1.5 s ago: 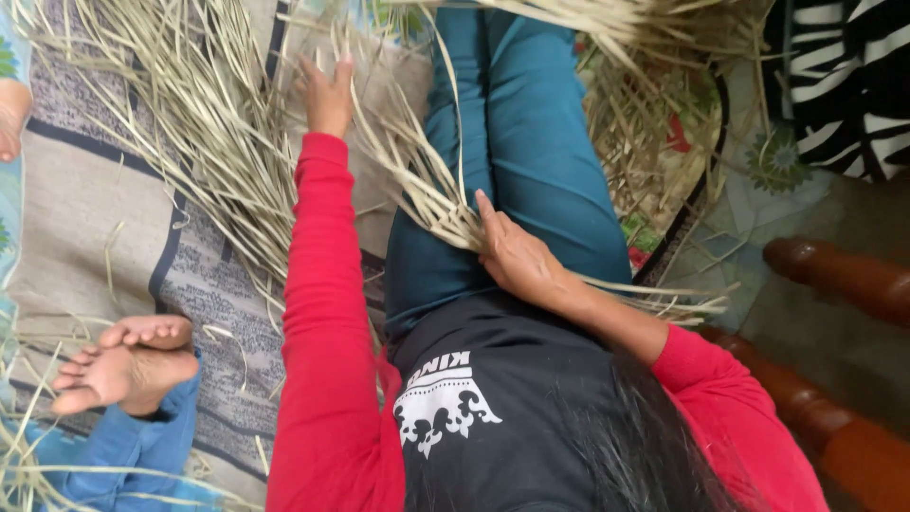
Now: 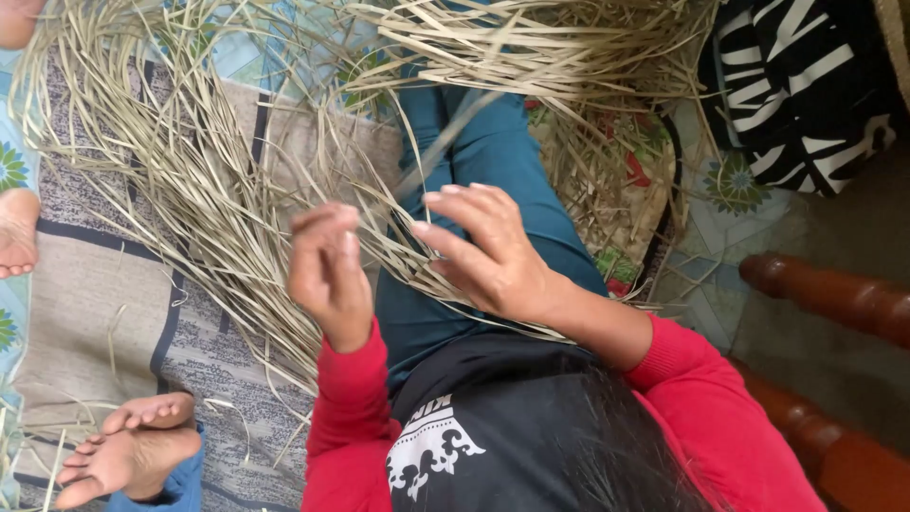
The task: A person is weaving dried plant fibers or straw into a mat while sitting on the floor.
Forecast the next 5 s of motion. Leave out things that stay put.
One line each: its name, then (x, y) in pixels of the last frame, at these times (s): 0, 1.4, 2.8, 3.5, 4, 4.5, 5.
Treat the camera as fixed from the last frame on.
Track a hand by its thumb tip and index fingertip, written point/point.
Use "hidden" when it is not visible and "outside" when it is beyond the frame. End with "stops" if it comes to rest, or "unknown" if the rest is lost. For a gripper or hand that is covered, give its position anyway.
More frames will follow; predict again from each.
single dried straw strip: (434, 154) (492, 216) (454, 215) (461, 214) (461, 212) (476, 198) (482, 202)
left hand: (343, 228)/(354, 215) (403, 264)/(398, 261) (409, 258)/(411, 254) (411, 255)/(411, 259) (417, 253)/(414, 259) (421, 256)/(418, 251) (423, 257)/(416, 249)
right hand: (425, 260)/(413, 223) (416, 244)/(411, 243) (408, 270)/(411, 272) (426, 267)/(437, 265) (421, 254)/(426, 259) (419, 241)/(426, 239) (419, 242)/(412, 234)

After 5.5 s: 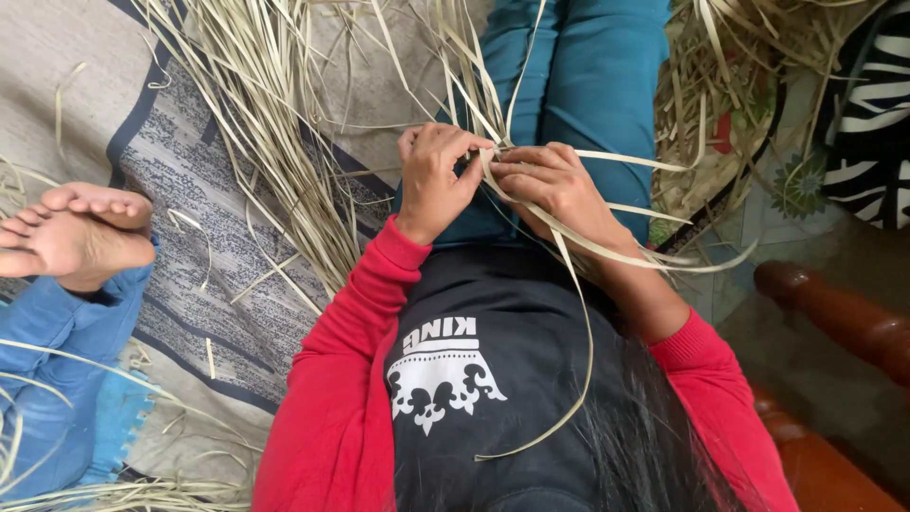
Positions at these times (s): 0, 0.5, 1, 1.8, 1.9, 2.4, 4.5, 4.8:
partly woven bundle of straw strips: (498, 156) (501, 158) (513, 179) (506, 173) (506, 178) (509, 176) (513, 172) (504, 152)
single dried straw strip: (590, 154) (578, 127) (610, 148) (597, 136) (596, 140) hidden (422, 161) (412, 166)
left hand: (487, 149)/(489, 146) (492, 144)/(484, 158) (509, 151)/(494, 169) (503, 151)/(498, 137) (501, 155)/(504, 139) (501, 142)/(492, 151) (518, 151)/(508, 161) (511, 150)/(498, 162)
right hand: (497, 190)/(501, 191) (500, 173)/(517, 175) (502, 164)/(505, 172) (514, 176)/(527, 169) (518, 182)/(520, 171) (544, 168)/(552, 153) outside (838, 127)/(893, 112)

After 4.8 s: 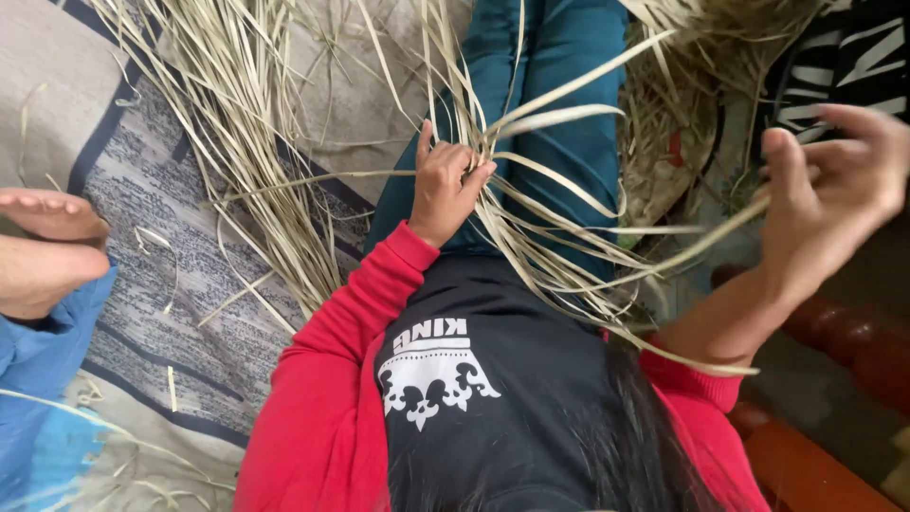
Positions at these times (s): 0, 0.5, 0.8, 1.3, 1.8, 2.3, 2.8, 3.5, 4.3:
partly woven bundle of straw strips: (483, 164) (479, 170) (475, 183) (470, 180) (463, 181) (460, 180) (460, 179) (460, 172) (476, 169)
single dried straw strip: (398, 174) (376, 175) (363, 175) (341, 176) (347, 186) (353, 196) (358, 206) hidden hidden
left hand: (490, 162)/(478, 173) (495, 161)/(482, 169) (437, 46)/(441, 56) (458, 164)/(444, 156) (464, 179)/(454, 181) (447, 174)/(446, 178) (447, 177)/(450, 176) (448, 175)/(444, 183) (458, 164)/(453, 170)
right hand: (768, 132)/(809, 117) (471, 236)/(481, 219) (465, 235)/(486, 222) (474, 208)/(473, 192) (461, 179)/(461, 174) (455, 183)/(463, 173) (453, 169)/(457, 177) (447, 196)/(448, 195) (520, 217)/(532, 223)

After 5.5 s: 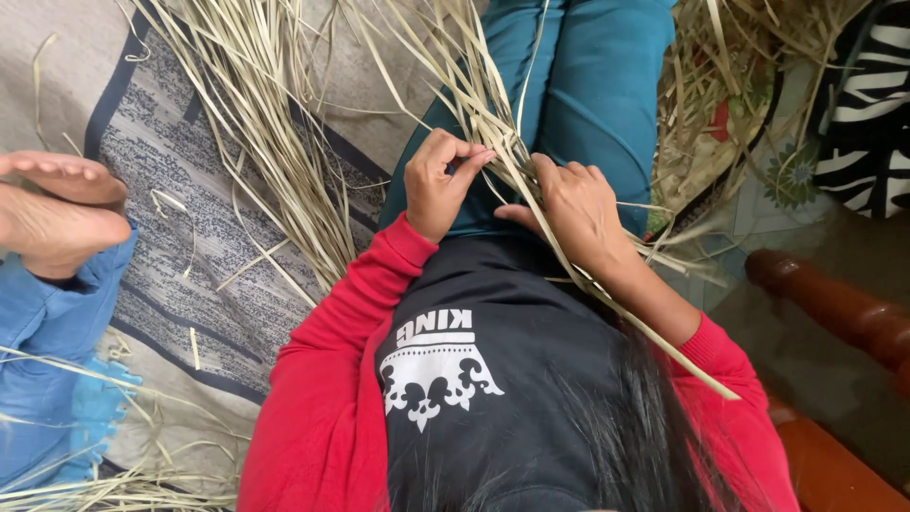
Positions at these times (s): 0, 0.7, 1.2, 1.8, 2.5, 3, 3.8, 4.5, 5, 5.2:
partly woven bundle of straw strips: (506, 154) (508, 161) (513, 151) (556, 98) (565, 107) (527, 119) (520, 124) (518, 135) (497, 133) (497, 133)
single dried straw strip: hidden hidden hidden hidden hidden hidden hidden outside outside (427, 49)
left hand: (495, 153)/(481, 155) (419, 131)/(419, 131) (491, 179)/(535, 87) (521, 114)/(581, 57) outside outside outside outside (458, 43)/(463, 39) (501, 100)/(508, 92)
right hand: (504, 213)/(537, 156) (529, 211)/(537, 160) (549, 196)/(548, 132) (653, 249)/(647, 187) (681, 294)/(680, 227) (786, 116)/(805, 61) (534, 60)/(548, 69) (538, 71)/(542, 74) (535, 46)/(524, 9) (516, 72)/(489, 39)

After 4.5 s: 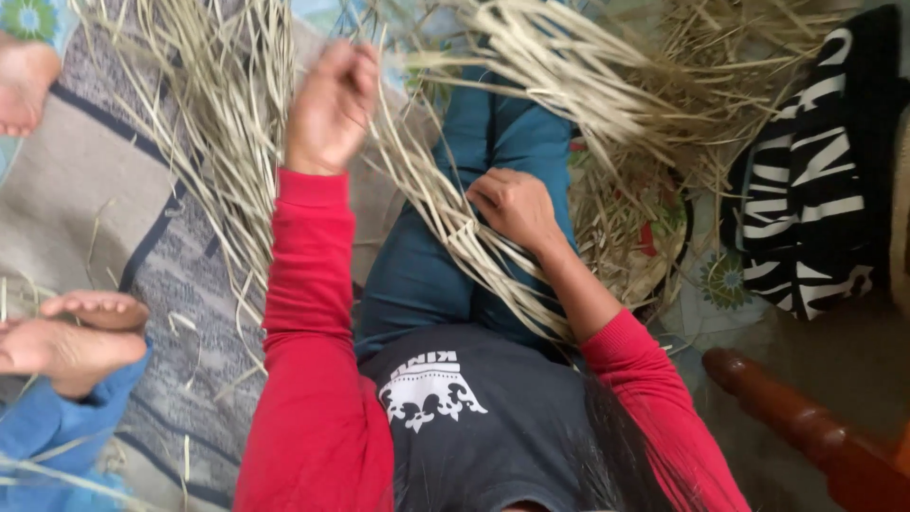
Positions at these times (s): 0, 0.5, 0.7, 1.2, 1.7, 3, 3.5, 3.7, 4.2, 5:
partly woven bundle of straw strips: (462, 232) (445, 230) (445, 230) (444, 237) (442, 226) (446, 228) (445, 230) (447, 226) (456, 213) (455, 221)
single dried straw strip: (434, 61) (354, 137) (396, 181) (401, 197) (441, 216) (364, 259) (362, 246) (364, 248) (366, 267) (370, 252)
left hand: (338, 60)/(342, 48) (415, 176)/(418, 174) (448, 210)/(452, 205) (441, 222)/(446, 217) (435, 217)/(430, 218) (438, 232)/(437, 231) (435, 229)/(434, 232) (437, 230)/(436, 229) (442, 226)/(446, 224) (441, 220)/(442, 229)
right hand: (474, 194)/(478, 195) (470, 178)/(459, 158) (456, 192)/(437, 174) (445, 221)/(430, 210) (451, 214)/(451, 208) (456, 214)/(459, 211) (448, 219)/(445, 211) (438, 226)/(439, 220) (444, 243)/(441, 240) (457, 238)/(460, 233)

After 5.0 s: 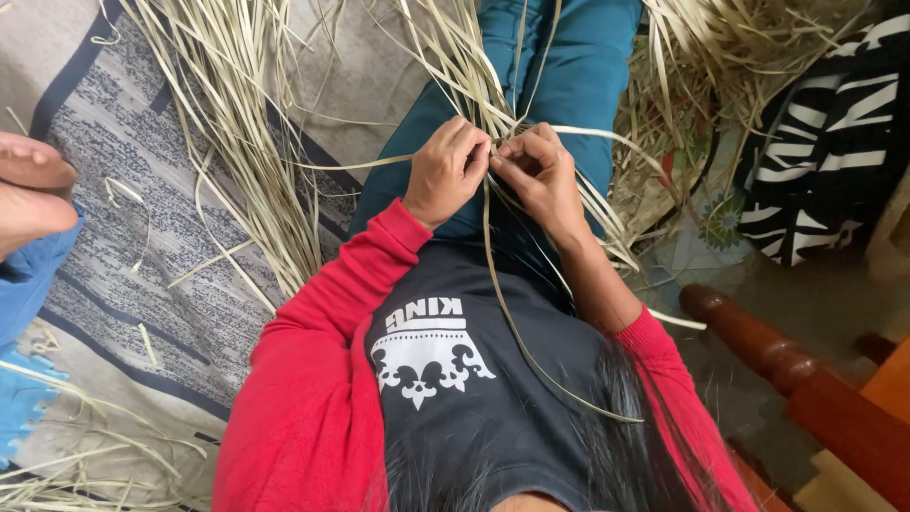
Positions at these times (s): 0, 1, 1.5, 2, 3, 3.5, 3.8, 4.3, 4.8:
partly woven bundle of straw strips: (503, 139) (512, 148) (515, 146) (522, 143) (526, 140) (531, 159) stops
single dried straw strip: (391, 161) (400, 138) (378, 137) (388, 138) (417, 148) (417, 148) (424, 149) (424, 157) (422, 149)
left hand: (487, 135)/(485, 147) (497, 151)/(503, 145) (498, 148)/(495, 141) (511, 136)/(499, 142) (525, 134)/(515, 141) (536, 149)/(525, 156) (535, 150)/(517, 163) (545, 154)/(526, 160) (530, 148)/(512, 153)
right hand: (495, 160)/(500, 155) (502, 121)/(519, 121) (507, 178)/(509, 176) (564, 134)/(578, 142) (521, 168)/(526, 164) (545, 163)/(544, 150) (524, 134)/(536, 132) (531, 129)/(544, 137) (535, 143)/(538, 139)

